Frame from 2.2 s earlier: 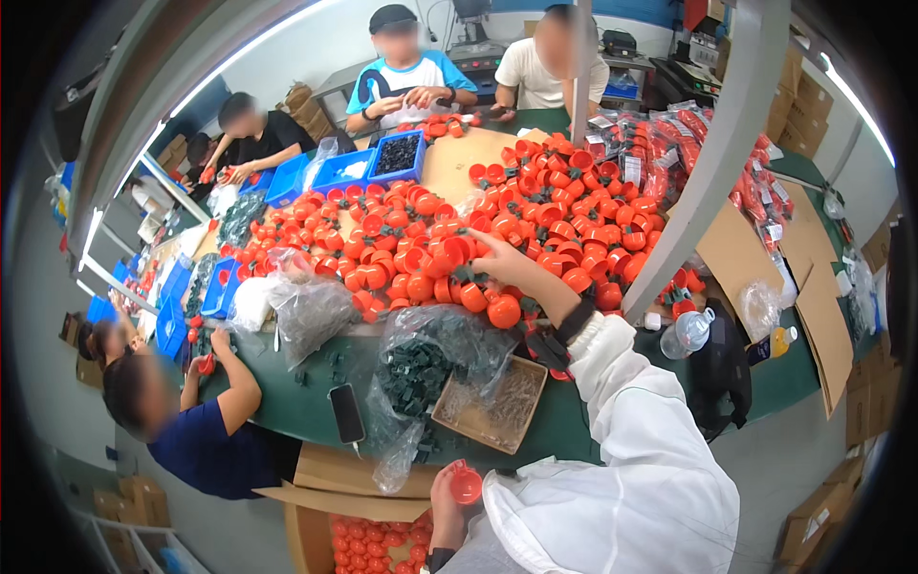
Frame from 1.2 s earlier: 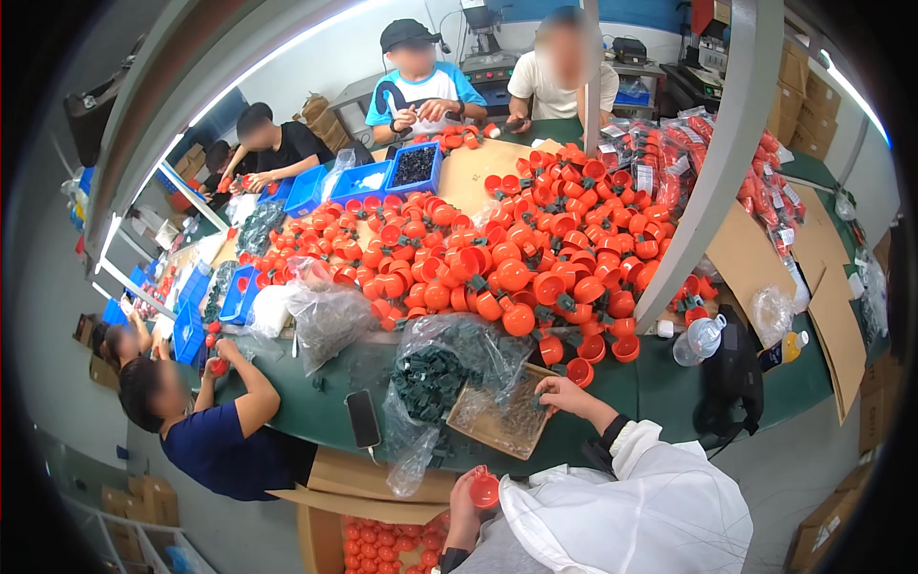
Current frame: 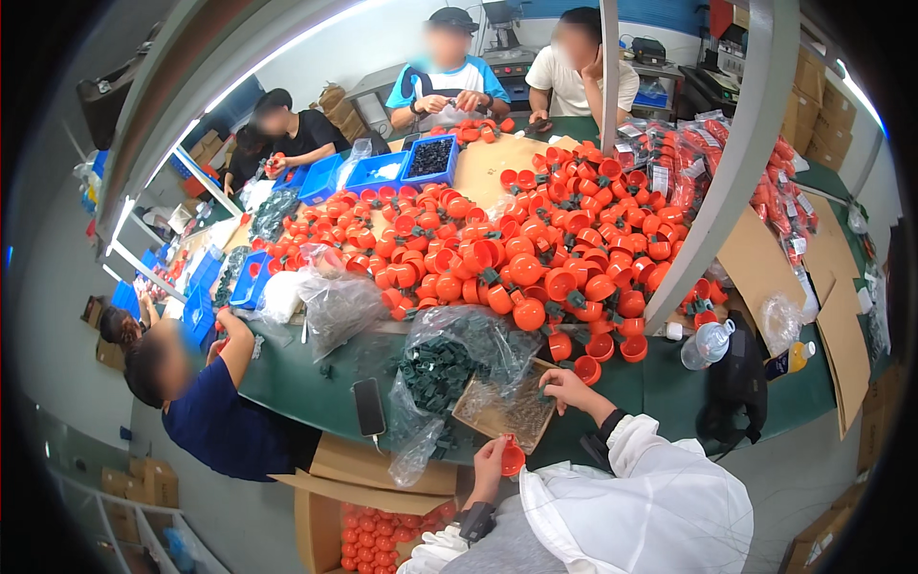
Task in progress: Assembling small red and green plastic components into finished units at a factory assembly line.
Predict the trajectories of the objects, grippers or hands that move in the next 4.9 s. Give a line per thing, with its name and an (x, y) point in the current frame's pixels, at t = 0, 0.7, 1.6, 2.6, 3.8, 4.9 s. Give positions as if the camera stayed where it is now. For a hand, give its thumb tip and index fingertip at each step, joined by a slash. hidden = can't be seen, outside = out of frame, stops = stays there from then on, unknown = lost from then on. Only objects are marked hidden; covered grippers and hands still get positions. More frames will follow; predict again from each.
red plastic cup: (511, 458) (512, 460) (504, 471) (485, 487) (486, 487) (488, 463)
dark green plastic clip: (548, 395) hidden (545, 389) (585, 305) (535, 224) (505, 425)
left hand: (502, 440)/(509, 439) (508, 439)/(512, 439) (491, 454)/(505, 452) (478, 470)/(490, 469) (475, 468)/(486, 465) (461, 446)/(490, 436)

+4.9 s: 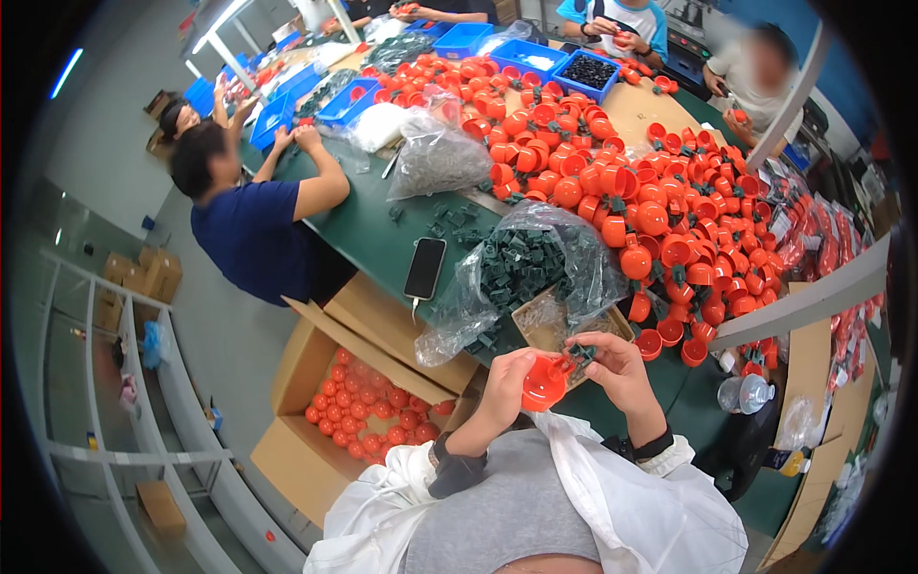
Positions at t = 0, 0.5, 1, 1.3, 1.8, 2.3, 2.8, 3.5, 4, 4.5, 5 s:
red plastic cup: (542, 385) (548, 387) (517, 390) (512, 389) (510, 382) (506, 358) hidden hidden hidden hidden hidden
dark green plastic clip: (581, 354) (576, 358) (559, 381) (550, 384) (542, 383) hidden hidden hidden hidden hidden hidden
left hand: (528, 353)/(556, 358) (535, 357)/(559, 363) (509, 357)/(534, 371) (500, 357)/(522, 371) (530, 386)/(523, 366) (494, 376)/(484, 348) (363, 416)/(363, 416) (384, 365)/(385, 365) (362, 353)/(372, 350) (341, 392)/(357, 384) (327, 380)/(340, 369)
right hand: (585, 369)/(578, 340) (580, 372)/(572, 346) (557, 390)/(547, 369) (542, 401)/(534, 375) (536, 398)/(526, 376) (538, 348)/(526, 335) (565, 304)/(563, 300) (603, 179)/(612, 147) (565, 354)/(565, 348) (547, 357)/(550, 348) (546, 358)/(547, 350)

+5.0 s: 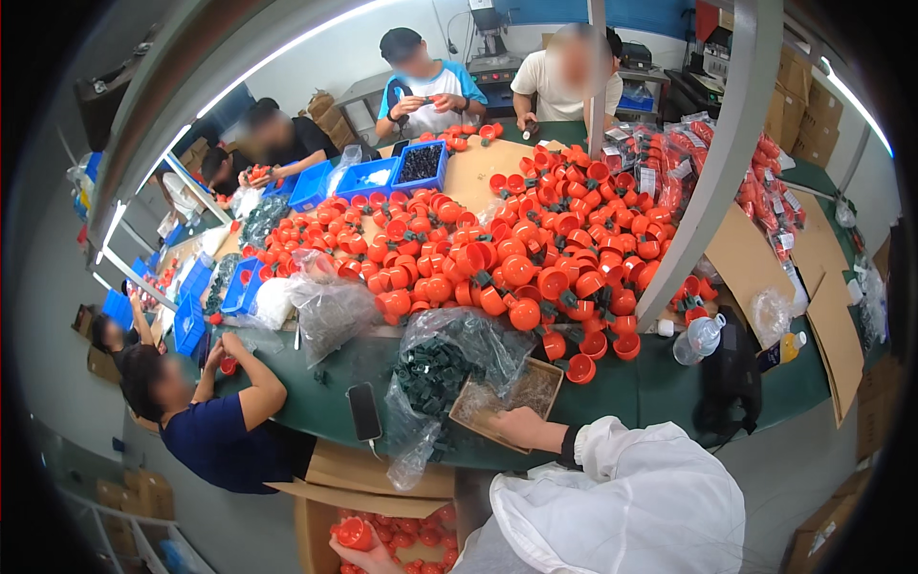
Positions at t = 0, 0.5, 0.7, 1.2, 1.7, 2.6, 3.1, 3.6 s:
red plastic cup: (353, 534) (411, 507) (426, 501) (461, 496) (485, 472) (490, 478) (479, 488) (487, 489)
left hand: (331, 535)/(338, 522) (385, 497)/(398, 485) (402, 491)/(413, 482) (435, 480)/(455, 476) (461, 454)/(470, 450) (473, 459)/(474, 451) (470, 466)/(473, 464) (477, 468)/(482, 468)
right hand: (503, 430)/(501, 424) (501, 432)/(501, 428) (500, 435)/(496, 433) (501, 422)/(502, 416) (495, 436)/(493, 433) (481, 456)/(482, 449) (539, 397)/(535, 393) (498, 421)/(499, 416)

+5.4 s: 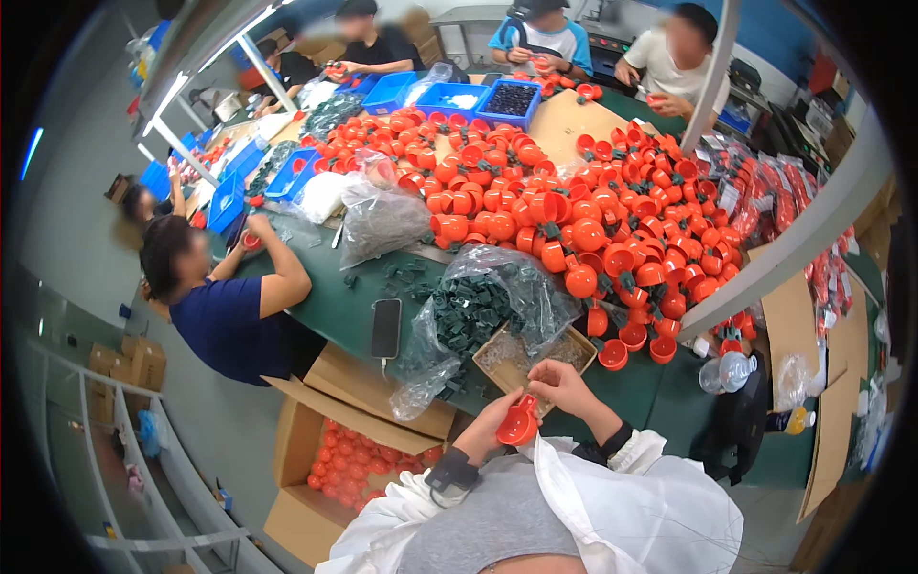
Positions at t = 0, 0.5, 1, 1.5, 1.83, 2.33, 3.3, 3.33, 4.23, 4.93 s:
red plastic cup: (518, 425) (525, 427) (523, 405) (527, 411) (524, 412) (485, 417) (487, 429) (489, 429) (479, 424) (484, 424)
dark green plastic clip: hidden hidden hidden hidden hidden hidden (547, 342) (556, 339) (536, 363) (509, 297)
left hand: (518, 388)/(532, 400) (526, 385)/(539, 396) (510, 374)/(516, 376) (520, 389)/(527, 385) (516, 391)/(527, 388) (478, 397)/(487, 390) (480, 410)/(494, 407) (481, 410)/(496, 407) (466, 408)/(482, 399) (472, 410)/(489, 402)
right hand: (531, 387)/(531, 380) (534, 385)/(528, 381) (552, 373)/(547, 364) (532, 390)/(532, 381) (530, 391)/(531, 384) (495, 333)/(495, 320) (540, 347)/(541, 331) (547, 347)/(549, 332) (526, 372)/(528, 352) (497, 313)/(497, 269)

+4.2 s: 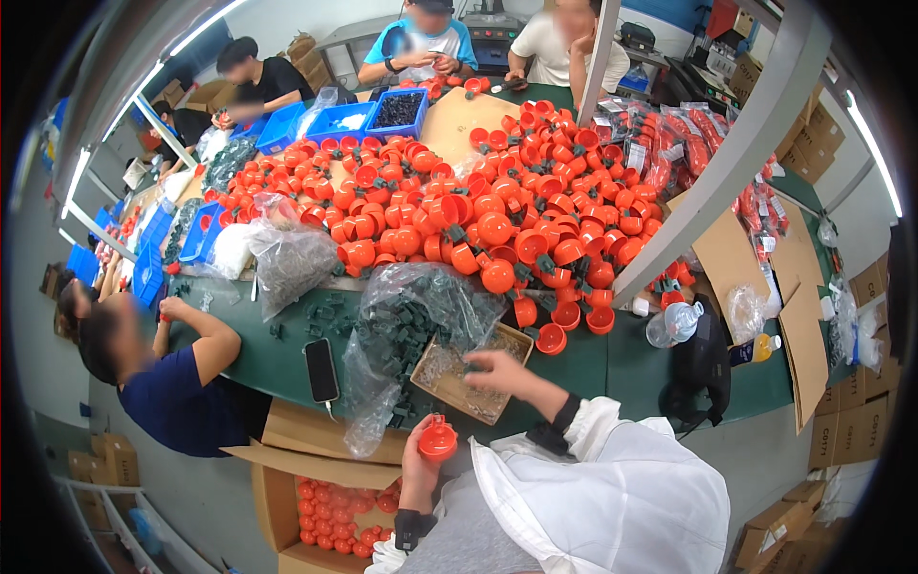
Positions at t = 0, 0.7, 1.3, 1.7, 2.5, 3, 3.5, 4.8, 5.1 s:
red plastic cup: (438, 442) (442, 442) (445, 438) (440, 431) (443, 432) (446, 431) (443, 433) (399, 453) (401, 447)
dark green plastic clip: (475, 369) (426, 313) (493, 374) (462, 387) (455, 397) (457, 402) (460, 407) (421, 439) (418, 431)
left hand: (419, 431)/(433, 417) (425, 432)/(440, 419) (418, 424)/(449, 407) (411, 413)/(443, 399) (417, 415)/(445, 407) (421, 414)/(447, 407) (414, 415)/(437, 407) (420, 445)/(402, 445) (422, 441)/(402, 442)
right hand: (466, 380)/(463, 360) (417, 333)/(407, 288) (493, 366)/(479, 357) (472, 400)/(454, 376) (465, 408)/(442, 387) unknown

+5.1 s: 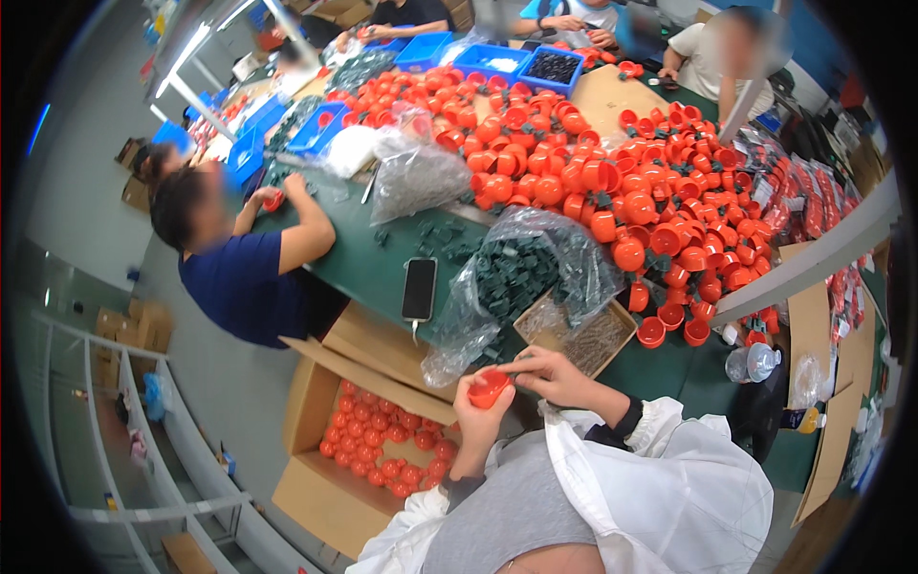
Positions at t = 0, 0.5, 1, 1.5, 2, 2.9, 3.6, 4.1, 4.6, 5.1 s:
red plastic cup: (488, 389) (563, 280) hidden hidden hidden hidden hidden hidden hidden hidden
dark green plastic clip: (514, 377) (597, 280) hidden hidden hidden hidden hidden hidden hidden hidden
red plastic cup: hidden hidden hidden hidden (372, 446) (511, 422) (521, 425) (502, 425) (507, 420) (513, 409)
left hand: (509, 389)/(487, 384) (428, 400)/(424, 391) (413, 433)/(400, 433) (416, 430)/(400, 429) (353, 451)/(357, 442) (490, 402)/(512, 391) (507, 410)/(521, 398) (498, 402)/(498, 395) (503, 392)/(505, 388) (496, 386)/(500, 376)
right hand: (521, 383)/(502, 370) (596, 297)/(599, 273) (574, 322)/(573, 317) (562, 358)/(564, 356) (545, 338)/(544, 336) (520, 397)/(516, 390) (521, 394)/(523, 388) (540, 347)/(542, 340) (546, 352)/(548, 347) (521, 385)/(516, 375)

